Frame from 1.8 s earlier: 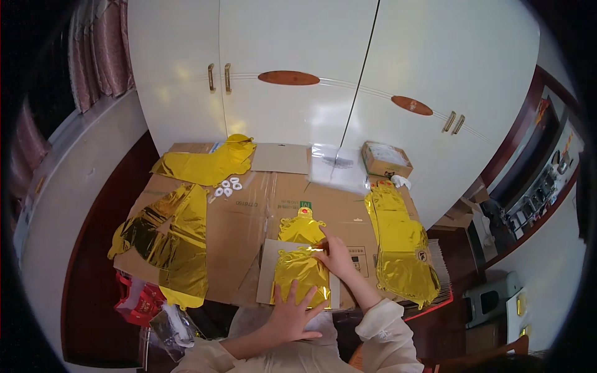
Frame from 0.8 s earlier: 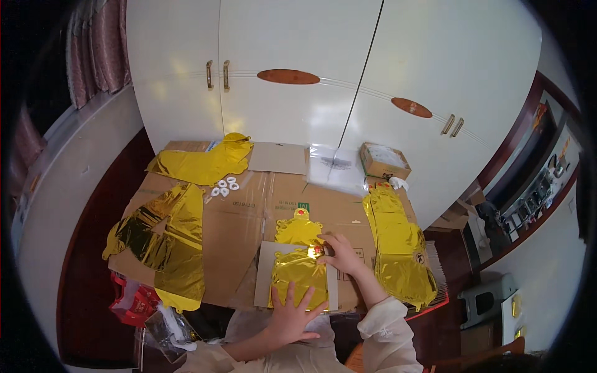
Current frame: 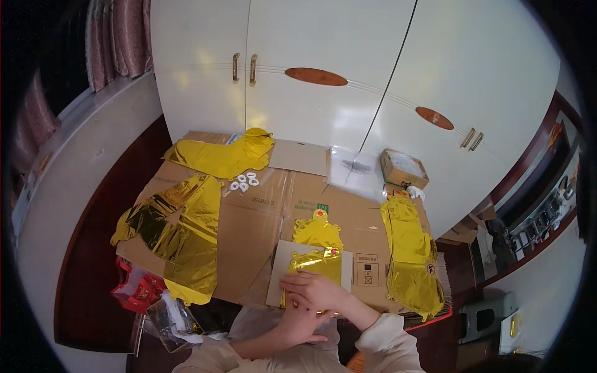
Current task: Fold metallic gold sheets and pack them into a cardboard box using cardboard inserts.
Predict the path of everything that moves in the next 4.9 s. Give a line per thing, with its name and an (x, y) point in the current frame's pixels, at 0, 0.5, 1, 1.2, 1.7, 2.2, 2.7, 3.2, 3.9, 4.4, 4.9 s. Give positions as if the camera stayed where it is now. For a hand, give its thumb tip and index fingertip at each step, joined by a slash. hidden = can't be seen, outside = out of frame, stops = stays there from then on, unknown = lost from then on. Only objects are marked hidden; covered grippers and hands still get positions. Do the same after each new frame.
cardboard insert with FALL print and grey back: (311, 277) (311, 277) (311, 277) (311, 277) (311, 277) (311, 277) (311, 277) (310, 276) (372, 239) (378, 248) (378, 248)
left hand: (325, 340)/(332, 311) (327, 339)/(339, 307) (303, 338)/(295, 307) (307, 333)/(296, 300) (308, 334)/(303, 302) (320, 330)/(316, 298) (325, 337)/(332, 307) (321, 335)/(333, 307) stops
right hand: (293, 297)/(284, 286) (302, 274)/(297, 255) (299, 277)/(297, 256) (298, 278)/(296, 258) (317, 264)/(325, 248) (316, 262)/(323, 248) (316, 262)/(324, 247) (341, 253)/(341, 247) (403, 223)/(402, 221) (332, 278)/(327, 264) (299, 275)/(294, 255)

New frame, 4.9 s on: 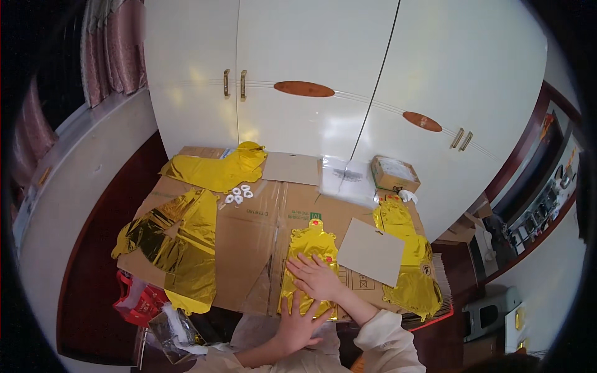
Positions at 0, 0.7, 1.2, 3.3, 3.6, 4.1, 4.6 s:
gold foil balloon sheet: (311, 269) (311, 269) (311, 271) (313, 255) (314, 251) stops
cardboard insert with FALL print and grey back: (371, 252) (371, 252) (369, 252) (310, 299) stops
left hand: (319, 340)/(330, 312) (318, 339)/(330, 310) (322, 339)/(330, 310) (308, 314)/(314, 301) (311, 313)/(315, 296) stops
right hand: (296, 283)/(290, 263) (323, 251)/(326, 225) (366, 281)/(358, 254) (309, 337)/(305, 321) (332, 264)/(335, 248) (323, 245)/(329, 230) (330, 244)/(331, 234)

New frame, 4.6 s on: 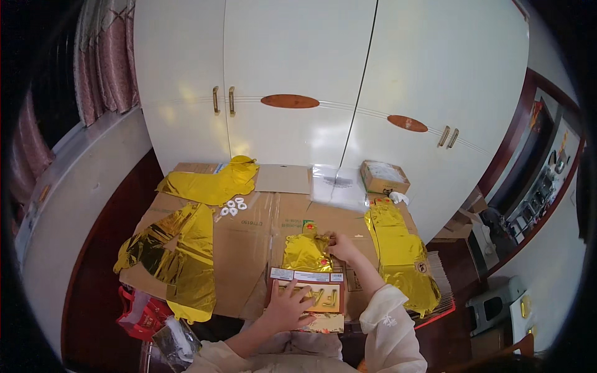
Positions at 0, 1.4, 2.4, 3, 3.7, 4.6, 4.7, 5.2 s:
gold foil balloon sheet: (307, 256) (306, 255) (303, 286) (306, 289) (307, 294) (306, 296) (309, 294) (311, 296)
cardboard insert with FALL print and grey back: (307, 299) (305, 299) (306, 300) (304, 304) (305, 303) (305, 304) (304, 304) (325, 316)
left hand: (313, 319)/(312, 301) (314, 317)/(313, 299) (313, 326)/(311, 297) (300, 293)/(300, 273) (309, 297)/(306, 272) (311, 289)/(322, 272) stops
right hand: (324, 249)/(325, 239) (317, 248)/(315, 234) (321, 296)/(316, 291) (318, 303)/(320, 295) (315, 291)/(318, 273) (320, 299)/(327, 278) (316, 324)/(318, 303) (353, 338)/(349, 335)

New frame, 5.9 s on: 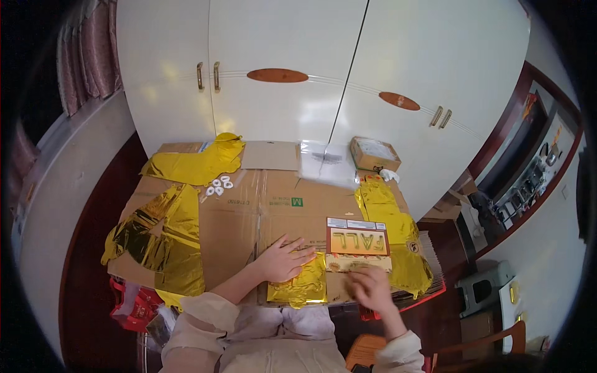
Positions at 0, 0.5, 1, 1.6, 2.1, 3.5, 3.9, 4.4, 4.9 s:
gold foil balloon sheet: (298, 282) (293, 282) (294, 280) (292, 280) (297, 278) (295, 299) (261, 277) (250, 268) (270, 271)
cardboard insert with FALL print and grey back: (358, 245) (358, 245) (358, 245) (358, 245) (358, 245) (357, 246) (345, 279) (311, 261) (299, 267)
left hand: (300, 269)/(313, 255) (301, 269)/(312, 256) (302, 266)/(313, 254) (301, 267)/(312, 255) (304, 278)/(315, 257) (276, 316)/(289, 308) (235, 294)/(238, 285) (227, 284)/(230, 276) (253, 285)/(256, 278)
right hand: (354, 286)/(353, 276) (299, 289)/(302, 279) (307, 278)/(305, 272) (297, 288)/(296, 282) (296, 298)/(295, 290) (333, 294)/(342, 261) (351, 305)/(344, 297) (339, 248)/(335, 245) (321, 253)/(325, 237)

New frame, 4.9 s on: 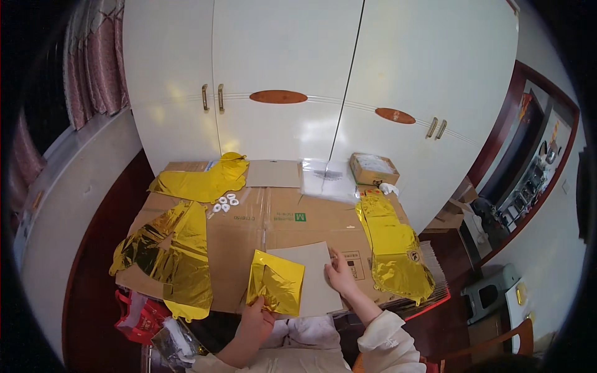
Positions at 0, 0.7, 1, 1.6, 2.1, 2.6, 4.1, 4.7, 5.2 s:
gold foil balloon sheet: (276, 283) (303, 282) (302, 282) (302, 286) (290, 304) (284, 305) (281, 308) (293, 308) (286, 304)
cardboard insert with FALL print and grey back: (304, 279) (309, 280) (308, 280) (306, 283) (293, 300) (285, 300) (282, 301) (295, 303) (286, 299)
clear plastic bag: hidden hidden hidden hidden hidden (329, 180) (324, 246) (321, 250) (317, 255)
left hand: (260, 295)/(262, 290) (295, 296)/(296, 287) (294, 310)/(301, 303) (277, 318)/(283, 323) (278, 323)/(284, 326) (275, 328)/(278, 329) (271, 331)/(274, 329) (285, 328)/(288, 328) (281, 324)/(285, 323)
right hand: (325, 265)/(329, 250) (314, 283)/(312, 266) (314, 283)/(311, 269) (311, 286)/(307, 271) (302, 299)/(290, 287) (326, 211)/(323, 195) (322, 270)/(322, 261) (315, 271)/(317, 269) (313, 277)/(316, 274)

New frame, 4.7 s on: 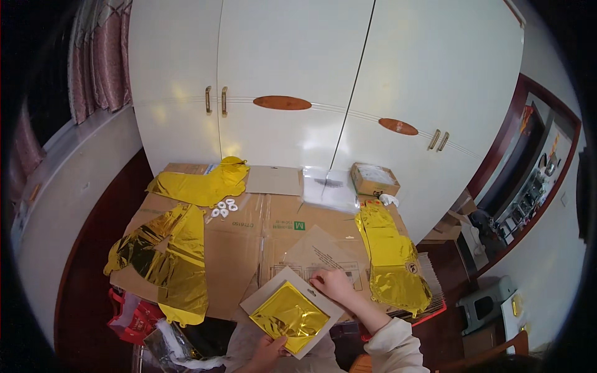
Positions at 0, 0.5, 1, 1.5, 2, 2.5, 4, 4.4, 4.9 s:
gold foil balloon sheet: (289, 317) (282, 313) (275, 310) (281, 313) (283, 314) (281, 314) (282, 300) (283, 296) (284, 293)
cardboard insert with FALL print and grey back: (291, 311) (282, 307) (273, 305) (279, 308) (281, 309) (283, 308) (280, 296) (281, 294) (281, 290)
clear plastic bag: (319, 260) (315, 265) (311, 265) (306, 263) (302, 268) (293, 278) (282, 289) stops
left hand: (280, 336)/(283, 336) (276, 333)/(281, 331) (274, 333)/(278, 331) (279, 334)/(283, 334) (279, 334)/(283, 333) (285, 332)/(290, 330) (275, 325)/(280, 327) (278, 322)/(282, 324) (275, 323)/(282, 323)
right hand: (312, 281)/(315, 278) (310, 287)/(313, 284) (307, 286)/(312, 283) (295, 285)/(300, 281) (290, 288)/(293, 283) (287, 292)/(287, 289) (279, 319)/(280, 316) (279, 327)/(279, 322) (287, 327)/(287, 318)

